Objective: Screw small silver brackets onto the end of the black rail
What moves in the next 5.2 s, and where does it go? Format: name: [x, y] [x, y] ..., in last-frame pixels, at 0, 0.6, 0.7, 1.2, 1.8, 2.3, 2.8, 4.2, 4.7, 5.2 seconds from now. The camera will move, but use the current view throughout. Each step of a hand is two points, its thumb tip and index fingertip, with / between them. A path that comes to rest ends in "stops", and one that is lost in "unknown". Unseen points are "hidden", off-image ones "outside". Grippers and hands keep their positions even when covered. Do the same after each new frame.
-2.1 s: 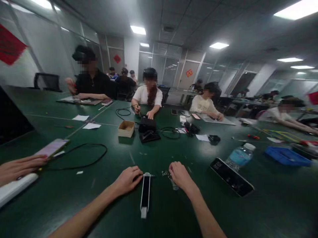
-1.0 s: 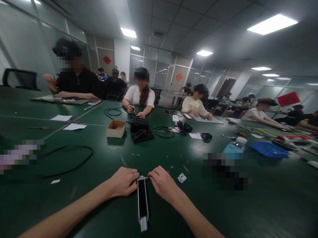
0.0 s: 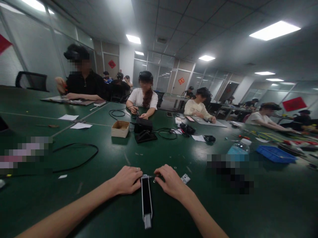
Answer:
right hand: [156, 179]/[154, 177] [153, 182]/[153, 176] [152, 181]/[149, 175] [157, 176]/[154, 175] [154, 183]/[155, 182] [157, 187]/[157, 187] [153, 177]/[149, 176] unknown

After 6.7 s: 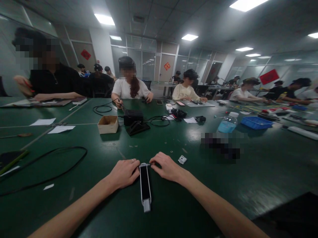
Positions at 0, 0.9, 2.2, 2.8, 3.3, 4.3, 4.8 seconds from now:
right hand: [152, 166]/[150, 164] [149, 167]/[149, 165] [167, 158]/[165, 159] [164, 160]/[161, 159] [161, 158]/[162, 159] [165, 155]/[163, 157] [162, 159]/[161, 160]

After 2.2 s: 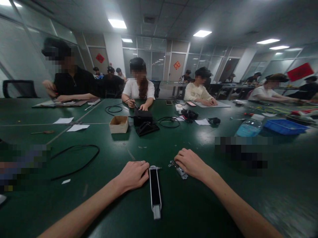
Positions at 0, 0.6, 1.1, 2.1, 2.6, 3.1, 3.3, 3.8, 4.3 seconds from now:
right hand: [177, 161]/[175, 162] [175, 163]/[171, 162] [172, 161]/[172, 162] [176, 159]/[173, 160] [172, 163]/[171, 163] [173, 160]/[171, 162] [173, 159]/[171, 162] stops

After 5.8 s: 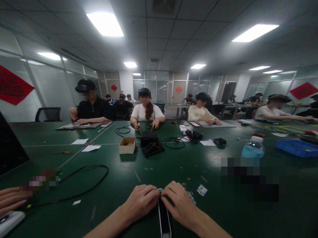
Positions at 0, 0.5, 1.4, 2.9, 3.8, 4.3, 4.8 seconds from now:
left hand: [156, 195]/[159, 195] [152, 190]/[153, 191] [152, 195]/[156, 192] [155, 194]/[159, 191] stops
right hand: [164, 197]/[162, 199] [170, 192]/[167, 191] [171, 192]/[168, 193] [170, 191]/[169, 188] [188, 182]/[187, 180] [188, 182]/[188, 183] [188, 183]/[186, 181]

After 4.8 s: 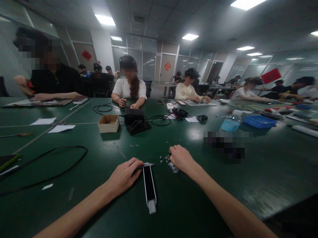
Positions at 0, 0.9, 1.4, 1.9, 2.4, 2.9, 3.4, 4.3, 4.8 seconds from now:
right hand: [172, 154]/[170, 153] [157, 162]/[152, 162] [156, 165]/[152, 165] [155, 166]/[151, 162] [172, 157]/[167, 157] [169, 155]/[168, 157] [156, 165]/[154, 165] [156, 166]/[154, 165] [155, 167]/[151, 163]

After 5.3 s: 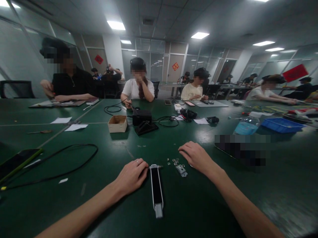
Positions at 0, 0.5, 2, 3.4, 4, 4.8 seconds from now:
left hand: [146, 169]/[148, 170] [146, 169]/[149, 169] [150, 179]/[154, 177] [146, 171]/[148, 169] stops
right hand: [181, 153]/[178, 152] [178, 159]/[177, 160] [155, 176]/[153, 178] [163, 169]/[160, 168] [183, 158]/[180, 160] [185, 167]/[186, 168]

